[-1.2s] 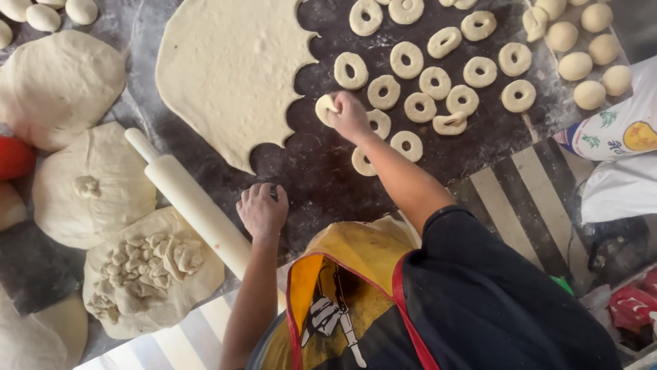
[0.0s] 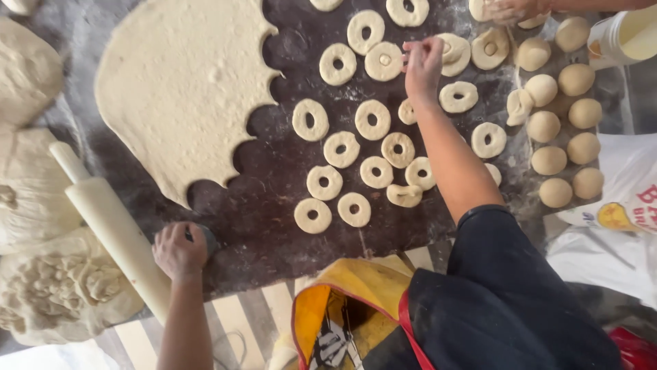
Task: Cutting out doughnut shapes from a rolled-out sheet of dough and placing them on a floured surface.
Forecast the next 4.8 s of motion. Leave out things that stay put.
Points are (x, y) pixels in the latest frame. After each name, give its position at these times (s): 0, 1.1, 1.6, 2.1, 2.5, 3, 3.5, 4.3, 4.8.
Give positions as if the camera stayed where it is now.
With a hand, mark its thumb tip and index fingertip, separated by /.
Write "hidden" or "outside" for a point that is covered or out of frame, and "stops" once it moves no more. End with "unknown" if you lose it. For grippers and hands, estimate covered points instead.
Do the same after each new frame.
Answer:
dough ring: (450, 53) (444, 75) (440, 67) (440, 49) stops
dough ring: hidden (452, 78) (452, 78) (452, 78) (457, 62) stops
handful of doughnut hole cutouts: hidden hidden hidden hidden hidden hidden (513, 69) outside hidden
left hand: (192, 225)/(190, 225) (194, 222)/(194, 224) (190, 225)/(190, 226) (186, 223)/(187, 223) (183, 222)/(184, 222) (184, 226)/(186, 224) (184, 222)/(185, 223) (179, 229)/(180, 226) (176, 229)/(175, 225)
right hand: (409, 43)/(412, 41) (461, 28)/(460, 28) (445, 59)/(452, 58) (467, 57)/(466, 63) (465, 54)/(467, 53) (490, 57)/(491, 58) (520, 63)/(527, 56) outside unknown

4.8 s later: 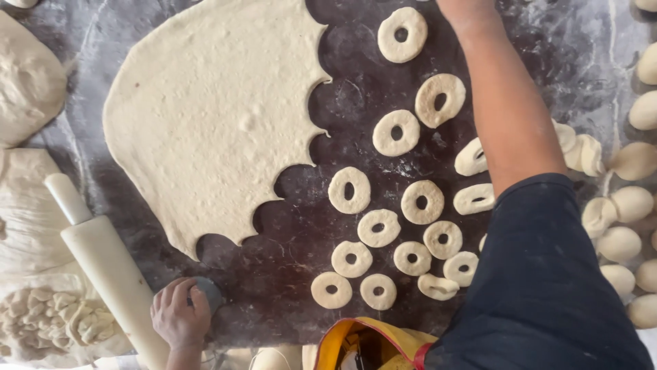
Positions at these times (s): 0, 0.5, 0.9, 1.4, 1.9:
left hand: (193, 285)/(192, 279) (205, 293)/(205, 287) (205, 301)/(201, 295) (201, 289)/(198, 284) (207, 269)/(204, 264)

